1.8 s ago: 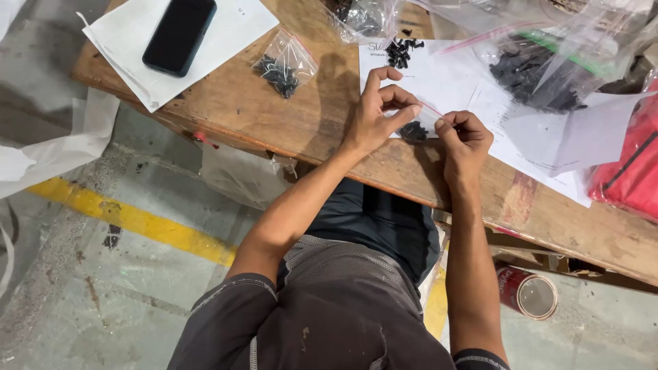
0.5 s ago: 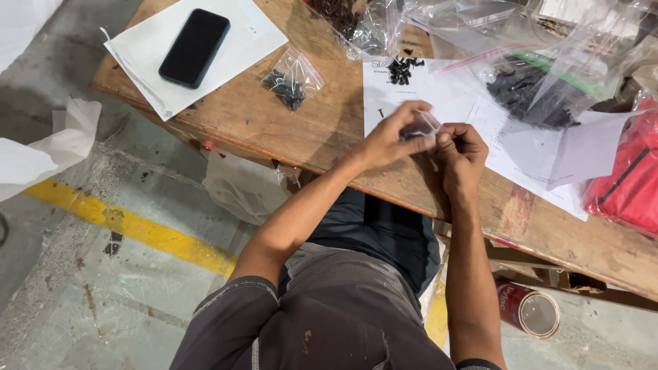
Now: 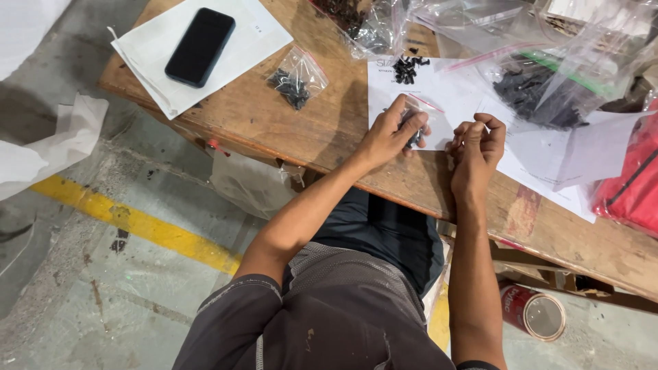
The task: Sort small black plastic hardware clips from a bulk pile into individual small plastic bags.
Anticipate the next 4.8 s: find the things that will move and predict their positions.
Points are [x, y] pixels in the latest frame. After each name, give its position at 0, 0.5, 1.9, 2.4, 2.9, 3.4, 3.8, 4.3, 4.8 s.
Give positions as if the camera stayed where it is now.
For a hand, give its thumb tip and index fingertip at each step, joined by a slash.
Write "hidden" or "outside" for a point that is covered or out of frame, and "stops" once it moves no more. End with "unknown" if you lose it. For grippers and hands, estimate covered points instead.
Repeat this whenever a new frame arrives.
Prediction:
small zip bag of black clips: [417, 121] [397, 122] [327, 87] [325, 87] [322, 89] [322, 90] [334, 88] [328, 90] [328, 97]
large clear bag of black clips: [365, 23] [365, 23] [365, 23] [356, 15] [360, 33] [360, 32] [388, 31] [377, 32] [377, 31]
left hand: [424, 116]/[419, 117] [411, 109]/[414, 107] [353, 102]/[342, 82] [353, 105]/[344, 84] [354, 107]/[345, 85] [352, 107]/[342, 89] [357, 106]/[351, 85] [364, 126]/[352, 99] [373, 119]/[373, 96]
right hand: [478, 122]/[476, 118] [463, 126]/[471, 120] [394, 58]/outside [390, 53]/outside [471, 68]/[468, 12] [413, 67]/[398, 62] [386, 38]/[374, 9] [358, 37]/[367, 20] outside/[388, 10]

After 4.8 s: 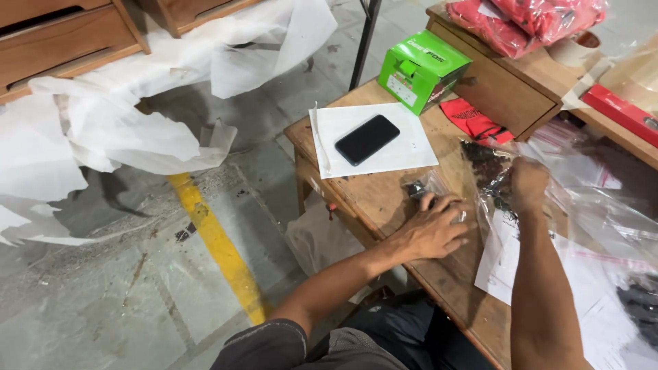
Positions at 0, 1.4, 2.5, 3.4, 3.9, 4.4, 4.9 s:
large clear bag of black clips: [499, 180] [517, 174] [497, 184] stops
left hand: [463, 244]/[473, 227] [489, 197]/[502, 180] [480, 240]/[502, 254] [462, 234]/[498, 258] [463, 235]/[500, 261] [460, 233]/[496, 256] [458, 232]/[494, 255]
right hand: [514, 158]/[513, 169] [540, 227]/[542, 233] [503, 271]/[510, 255] [542, 276]/[552, 272] [505, 269]/[513, 257] [530, 268]/[542, 264] [538, 268]/[540, 268]

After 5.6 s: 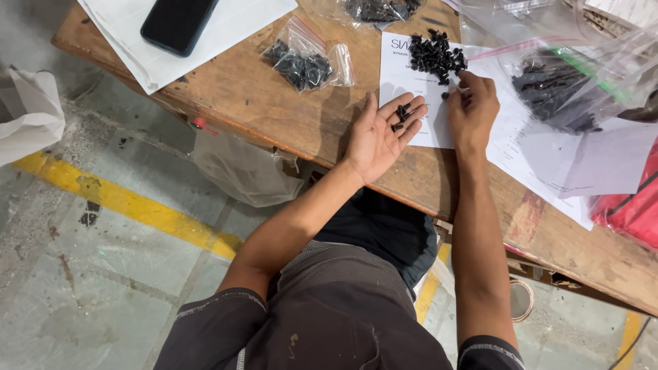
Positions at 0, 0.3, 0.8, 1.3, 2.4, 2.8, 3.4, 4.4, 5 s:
right hand: [457, 92]/[460, 73] [446, 98]/[446, 92] [450, 102]/[445, 95] [455, 97]/[452, 81] [445, 86]/[448, 84] [453, 88]/[454, 80] [448, 78]/[453, 70] [454, 76]/[454, 67] [447, 84]/[443, 70]

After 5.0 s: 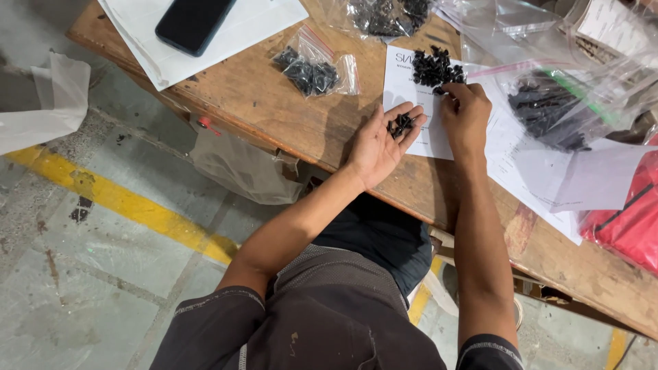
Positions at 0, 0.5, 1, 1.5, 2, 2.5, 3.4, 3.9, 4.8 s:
right hand: [449, 99]/[446, 85] [453, 93]/[456, 92] [439, 98]/[441, 86] [415, 121]/[418, 106] [445, 89]/[451, 85] [429, 113]/[432, 104] [416, 118]/[421, 106] [457, 88]/[459, 84] [455, 80]/[457, 78]

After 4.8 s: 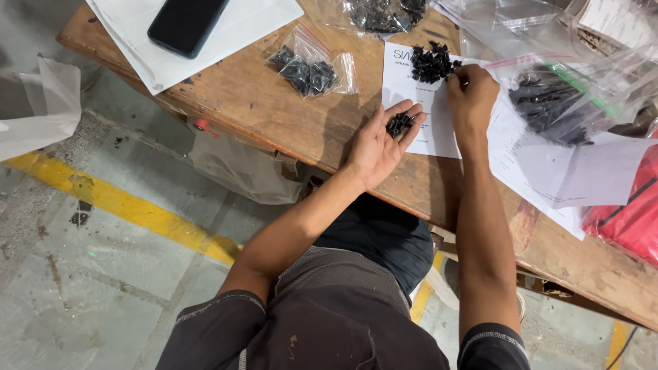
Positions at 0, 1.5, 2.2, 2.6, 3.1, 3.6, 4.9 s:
right hand: [455, 76]/[457, 73] [432, 103]/[432, 95] [432, 95]/[437, 89] [446, 83]/[450, 69] [419, 110]/[418, 102] [431, 85]/[432, 67] [426, 82]/[427, 74]

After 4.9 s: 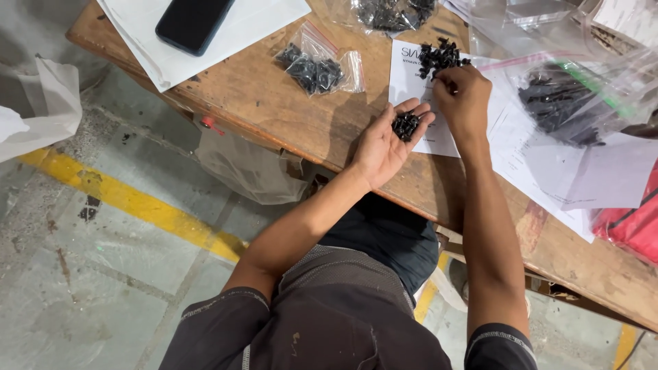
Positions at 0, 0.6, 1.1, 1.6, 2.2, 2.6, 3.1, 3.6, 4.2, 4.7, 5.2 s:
handful of small black clips: [405, 126] [409, 125] [408, 124] [409, 126] [410, 126] [413, 127] [412, 126] [412, 124] [411, 126] [413, 123] [448, 131]
left hand: [388, 103]/[415, 104] [394, 106]/[418, 105] [394, 105]/[419, 103] [396, 109]/[419, 106] [397, 108]/[420, 106] [397, 108]/[422, 105] [397, 108]/[421, 105] [396, 106]/[421, 103] [396, 109]/[420, 107] [399, 104]/[425, 102] [444, 98]/[449, 120]
right hand: [439, 82]/[440, 74] [436, 81]/[431, 65] [430, 114]/[432, 94] [433, 85]/[433, 75] [461, 81]/[460, 65] [452, 76]/[452, 70] [450, 84]/[450, 70] [434, 108]/[434, 92] [433, 71]/[438, 73] [428, 114]/[433, 98] [483, 131]/[461, 116]

